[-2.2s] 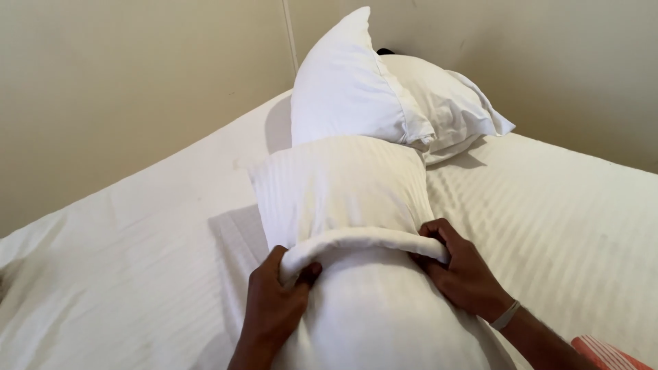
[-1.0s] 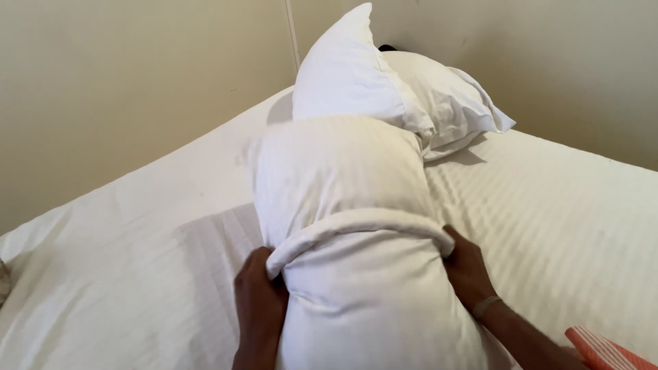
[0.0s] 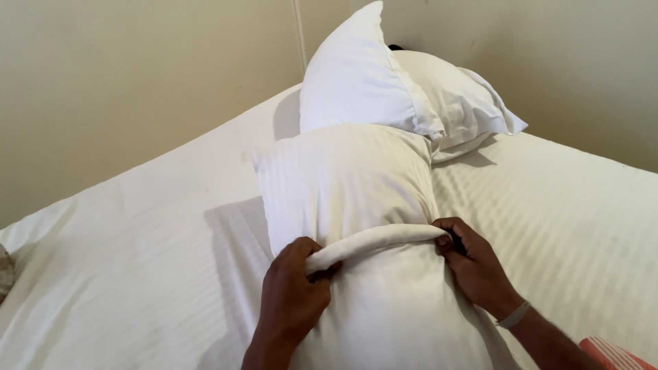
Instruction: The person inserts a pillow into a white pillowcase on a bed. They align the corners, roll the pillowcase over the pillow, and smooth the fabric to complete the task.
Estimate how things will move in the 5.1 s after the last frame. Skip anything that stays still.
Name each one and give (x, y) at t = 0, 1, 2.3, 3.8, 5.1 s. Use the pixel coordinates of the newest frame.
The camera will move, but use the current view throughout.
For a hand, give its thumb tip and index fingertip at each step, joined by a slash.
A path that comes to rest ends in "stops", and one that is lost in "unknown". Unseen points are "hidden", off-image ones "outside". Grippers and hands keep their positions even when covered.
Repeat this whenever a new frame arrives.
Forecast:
white striped pillowcase: (350, 187) (369, 201) (372, 225) (360, 187) (357, 192)
white pillow insert: (386, 306) (392, 314) (416, 345) (388, 312) (388, 315)
left hand: (334, 265)/(317, 257) (304, 294)/(303, 260) (348, 304)/(345, 275) (287, 271)/(287, 250) (280, 291)/(283, 260)
right hand: (440, 239)/(432, 233) (462, 276)/(440, 244) (425, 290)/(426, 260) (447, 252)/(450, 242) (463, 266)/(452, 247)

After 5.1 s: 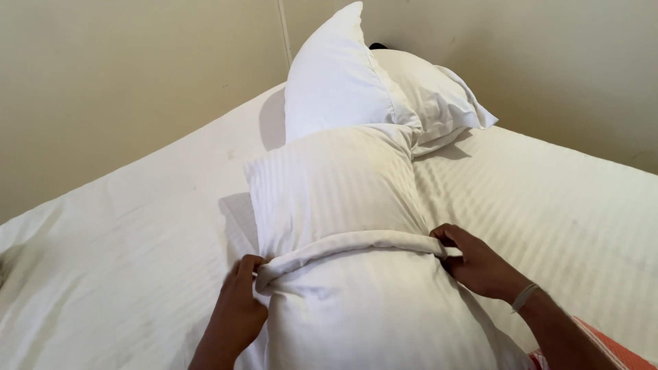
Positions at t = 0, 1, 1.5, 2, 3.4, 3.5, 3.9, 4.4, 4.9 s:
white striped pillowcase: (337, 190) (342, 161) (338, 160) (335, 179) (336, 158) (337, 159) (334, 178) (339, 175) (334, 152)
white pillow insert: (370, 310) (362, 280) (367, 282) (375, 306) (353, 284) (354, 287) (377, 311) (368, 305) (350, 282)
left hand: (261, 292)/(264, 261) (275, 263)/(268, 233) (326, 261)/(315, 230) (319, 273)/(310, 258) (288, 266)/(279, 223) (309, 272)/(294, 218) (320, 272)/(308, 263) (271, 300)/(275, 253) (258, 257)/(263, 258)
right hand: (443, 260)/(432, 241) (422, 234)/(418, 205) (398, 246)/(403, 201) (410, 250)/(413, 237) (395, 246)/(401, 205) (387, 256)/(393, 212) (398, 264)/(404, 252) (435, 263)/(426, 251) (423, 245)/(426, 232)

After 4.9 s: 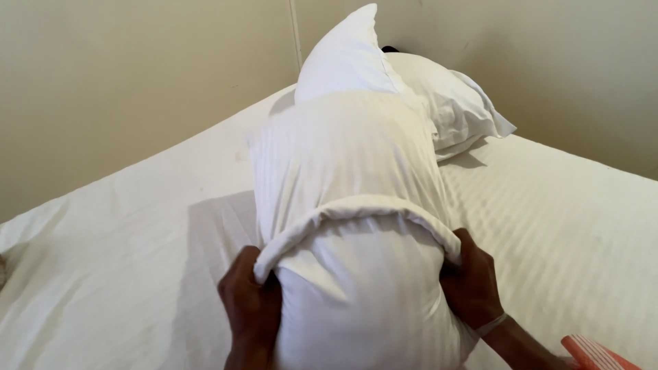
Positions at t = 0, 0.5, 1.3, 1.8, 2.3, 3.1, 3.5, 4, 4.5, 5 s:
white striped pillowcase: (347, 159) (343, 171) (346, 177) (350, 184) (348, 166) (345, 183) (348, 174) (350, 175) (345, 167) (344, 165)
white pillow insert: (362, 293) (358, 303) (364, 313) (366, 314) (367, 298) (381, 323) (375, 315) (365, 317) (364, 301) (369, 306)
left hand: (269, 265)/(274, 266) (295, 271)/(285, 237) (280, 279)/(273, 262) (291, 295)/(301, 271) (283, 277)/(281, 273) (327, 292)/(326, 268) (319, 279)/(299, 264) (281, 313)/(287, 263) (286, 292)/(286, 271) (353, 292)/(324, 238)
right hand: (437, 257)/(441, 243) (408, 264)/(408, 227) (438, 262)/(433, 251) (436, 285)/(419, 261) (439, 251)/(445, 231) (413, 278)/(410, 257) (431, 261)/(426, 251) (433, 290)/(428, 250) (433, 258)/(433, 244) (390, 280)/(401, 232)

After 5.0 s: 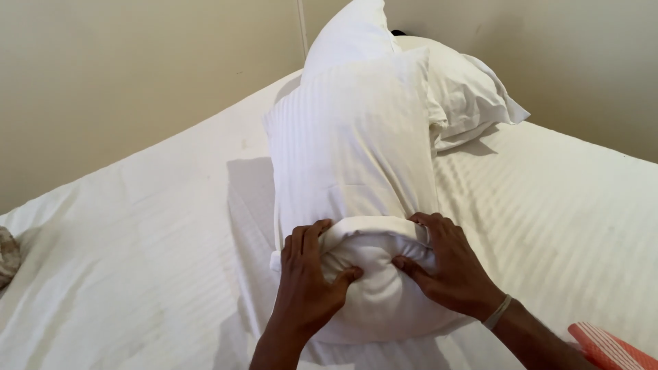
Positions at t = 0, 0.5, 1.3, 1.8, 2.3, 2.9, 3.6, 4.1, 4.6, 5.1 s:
white striped pillowcase: (352, 146) (351, 159) (359, 152) (359, 126) (355, 140) (355, 154) (355, 156) (356, 155) (307, 134) (291, 148)
white pillow insert: (375, 290) (382, 303) (373, 294) (366, 257) (371, 281) (379, 291) (373, 293) (369, 290) (322, 259) (321, 247)
left hand: (360, 276)/(330, 221) (346, 271)/(331, 262) (279, 287)/(286, 236) (268, 255)/(269, 258) (307, 259)/(297, 225) (326, 274)/(330, 255) (309, 294)/(303, 261) (277, 296)/(283, 262) (224, 268)/(225, 265) (278, 258)/(248, 222)
right hand: (396, 265)/(409, 216) (408, 259)/(419, 244) (453, 262)/(436, 231) (462, 221)/(465, 213) (426, 242)/(427, 211) (405, 250)/(413, 241) (436, 263)/(430, 243) (455, 260)/(449, 227) (415, 221)/(416, 202) (378, 223)/(378, 189)

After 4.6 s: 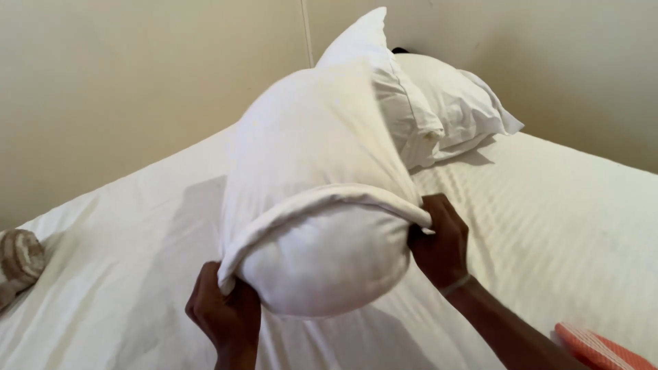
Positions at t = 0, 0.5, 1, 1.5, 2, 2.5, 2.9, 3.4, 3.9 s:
white striped pillowcase: (314, 142) (299, 155) (300, 161) (300, 164) (303, 165) (311, 183) (307, 174) (297, 165) (293, 171)
white pillow insert: (327, 259) (326, 250) (334, 260) (334, 268) (338, 267) (336, 292) (326, 268) (312, 263) (309, 270)
left hand: (235, 267)/(236, 264) (285, 259)/(257, 225) (267, 238)/(271, 235) (284, 263)/(280, 252) (278, 284)/(277, 264) (272, 336)/(268, 276) (261, 283)/(252, 261) (254, 276)/(241, 260) (249, 270)/(252, 253)
right hand: (416, 224)/(416, 206) (381, 227)/(381, 195) (382, 204)/(379, 199) (376, 221)/(374, 208) (391, 240)/(388, 229) (409, 256)/(400, 238) (385, 253)/(387, 238) (379, 248)/(384, 230) (369, 251)/(365, 235)

